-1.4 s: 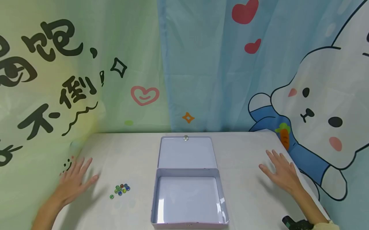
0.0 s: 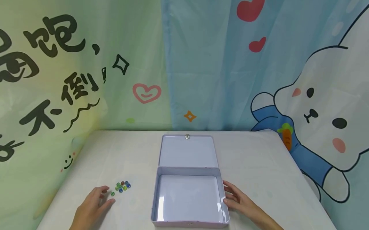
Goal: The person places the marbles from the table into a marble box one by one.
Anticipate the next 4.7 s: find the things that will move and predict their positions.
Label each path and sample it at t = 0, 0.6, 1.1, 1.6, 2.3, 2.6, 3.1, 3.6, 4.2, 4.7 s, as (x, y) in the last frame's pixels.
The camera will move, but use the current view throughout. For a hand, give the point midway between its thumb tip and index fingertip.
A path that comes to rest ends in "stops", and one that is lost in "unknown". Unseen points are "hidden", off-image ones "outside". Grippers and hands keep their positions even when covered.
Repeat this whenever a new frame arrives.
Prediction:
green glass marble: (112, 194) (113, 193) (113, 193) (112, 193) (127, 182) (142, 178) (170, 177) (191, 180) hidden hidden
left hand: (119, 193) (121, 193) (120, 193) (119, 193) (132, 183) (147, 179) (173, 178) (192, 182) (206, 192) (212, 191)

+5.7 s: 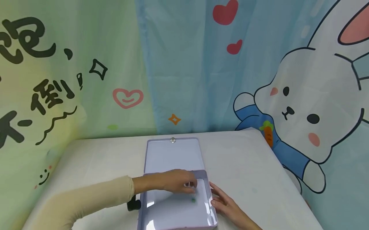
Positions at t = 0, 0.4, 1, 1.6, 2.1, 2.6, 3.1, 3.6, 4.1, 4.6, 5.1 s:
yellow-green glass marble: hidden hidden (99, 200) (100, 199) (100, 199) (99, 197) (118, 184) (147, 182) (179, 181) (196, 189) (197, 199)
left hand: (199, 188) (158, 169) (105, 192) (108, 198) (108, 198) (107, 194) (125, 181) (154, 180) (185, 182) (201, 189) (202, 199)

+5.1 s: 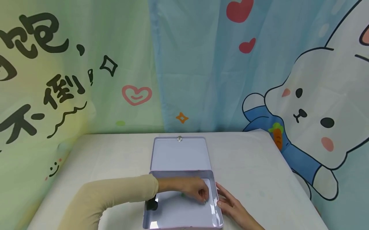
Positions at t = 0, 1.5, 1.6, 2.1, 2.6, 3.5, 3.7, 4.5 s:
yellow-green glass marble: (205, 201) (177, 185) stops
left hand: (208, 199) (201, 186) (193, 181) (147, 153) (119, 175) (115, 189) (115, 189) (116, 185)

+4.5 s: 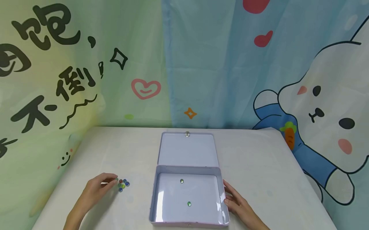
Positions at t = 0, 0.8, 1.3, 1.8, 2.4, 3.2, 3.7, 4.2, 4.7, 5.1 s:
green glass marble: (117, 179) (141, 177) (157, 174) (178, 177) (195, 176) (209, 181) hidden hidden hidden (201, 212)
left hand: (124, 178) (146, 176) (162, 174) (183, 178) (198, 177) (212, 182) (212, 190) (212, 191) (213, 192) (208, 187)

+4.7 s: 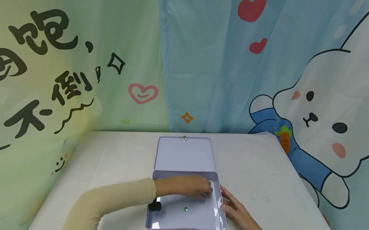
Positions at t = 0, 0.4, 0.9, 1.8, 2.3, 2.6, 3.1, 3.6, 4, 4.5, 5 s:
reddish amber glass marble: hidden (117, 186) (117, 186) (117, 186) (117, 186) (117, 186) (118, 186) (117, 185) (117, 185) (118, 181) (129, 180)
left hand: (211, 196) (205, 191) (167, 175) (122, 183) (125, 184) (126, 184) (126, 186) (125, 185) (125, 184) (125, 179) (135, 177)

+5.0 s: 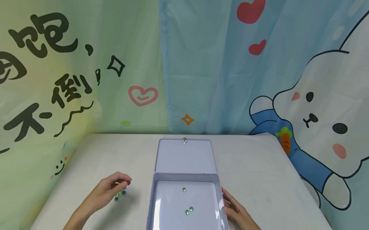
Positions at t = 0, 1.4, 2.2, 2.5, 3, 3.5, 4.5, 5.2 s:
reddish amber glass marble: (129, 183) (188, 196) (209, 204) (211, 208) (211, 209) (206, 212) (188, 222) (188, 222)
left hand: (135, 180) (191, 195) (213, 202) (215, 205) (215, 204) (219, 203) (134, 177) (123, 191)

